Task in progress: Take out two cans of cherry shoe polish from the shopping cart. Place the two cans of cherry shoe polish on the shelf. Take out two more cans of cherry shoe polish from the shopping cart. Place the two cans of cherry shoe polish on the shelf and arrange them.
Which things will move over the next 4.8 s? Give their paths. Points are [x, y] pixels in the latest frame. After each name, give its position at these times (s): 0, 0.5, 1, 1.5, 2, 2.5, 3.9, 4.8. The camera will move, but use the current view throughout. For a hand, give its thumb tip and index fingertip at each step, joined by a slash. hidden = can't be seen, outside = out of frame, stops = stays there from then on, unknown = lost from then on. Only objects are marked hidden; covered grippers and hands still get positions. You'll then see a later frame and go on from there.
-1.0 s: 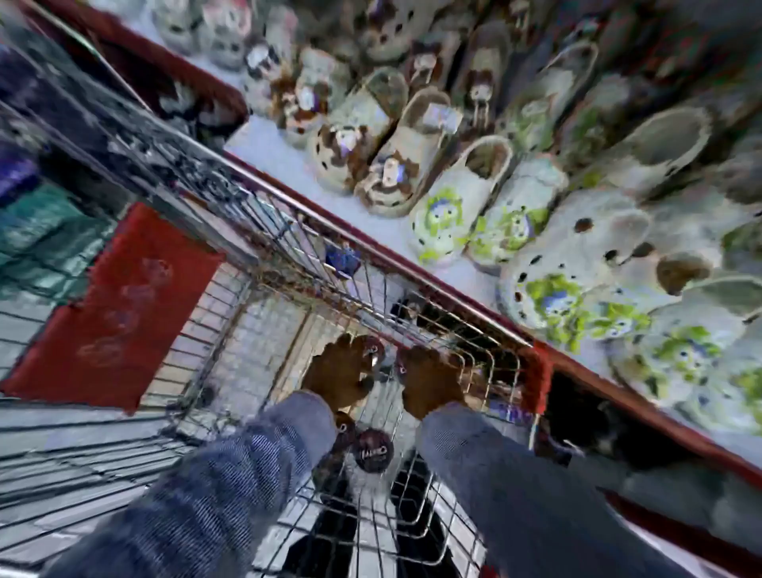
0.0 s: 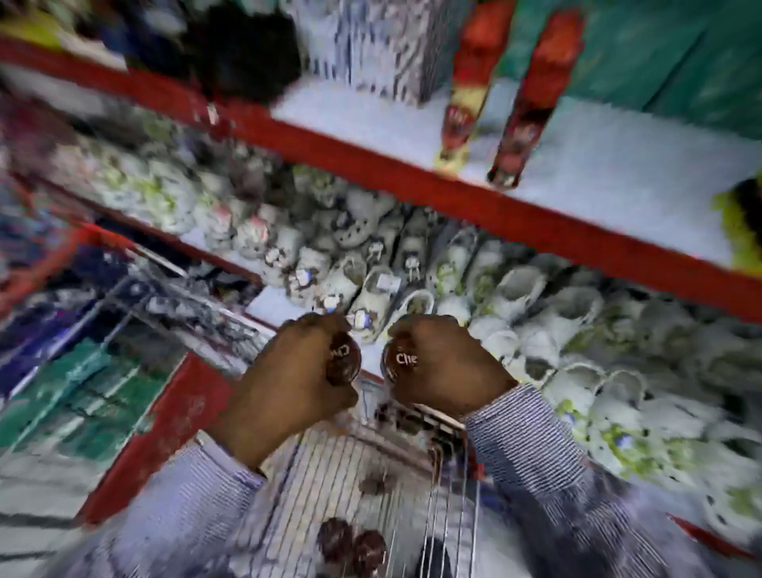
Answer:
round Cherry shoe polish tin: [341, 358] [601, 146] [597, 166] [583, 154] [583, 154] [583, 154] [583, 154] [613, 163]
round Cherry shoe polish tin: [401, 359] [704, 164] [650, 174] [652, 179] [653, 183] [653, 183] [653, 183] [665, 172]
round Cherry shoe polish tin: [335, 539] [335, 539] [335, 539] [335, 539] [335, 539] hidden [662, 145] [584, 213]
round Cherry shoe polish tin: [369, 552] [369, 552] [369, 552] [369, 552] [369, 552] hidden [750, 185] [652, 230]
left hand: [353, 400]/[353, 343] [615, 203]/[641, 92] [598, 188]/[599, 145] [599, 207]/[633, 142] [373, 489]/[374, 413] [336, 569]/[345, 526] [686, 191]/[641, 121] [600, 170]/[615, 173]
right hand: [396, 392]/[395, 355] [676, 204]/[694, 143] [649, 195]/[653, 159] [644, 227]/[668, 150] [401, 497]/[405, 419] [361, 555]/[361, 520] [710, 197]/[760, 199] [677, 180]/[652, 189]

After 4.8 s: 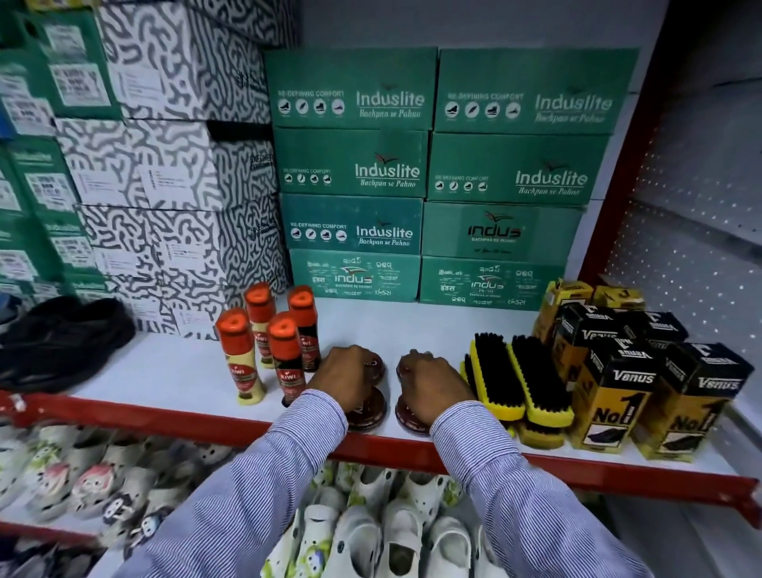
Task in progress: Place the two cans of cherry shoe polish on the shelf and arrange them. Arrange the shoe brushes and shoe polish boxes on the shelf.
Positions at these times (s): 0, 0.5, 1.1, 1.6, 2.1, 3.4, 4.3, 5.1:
left hand: [363, 376]/[380, 371] [363, 367]/[390, 360] [380, 411]/[385, 402] [382, 405]/[386, 396] [383, 406]/[386, 395] [385, 399]/[389, 378] [498, 411]/[514, 369] [499, 404]/[506, 366]
right hand: [407, 377]/[404, 380] [411, 385]/[407, 381] [412, 414]/[401, 415] [405, 405]/[396, 411] [411, 404]/[397, 410] [408, 399]/[405, 391] [548, 419]/[520, 366] [563, 416]/[523, 365]

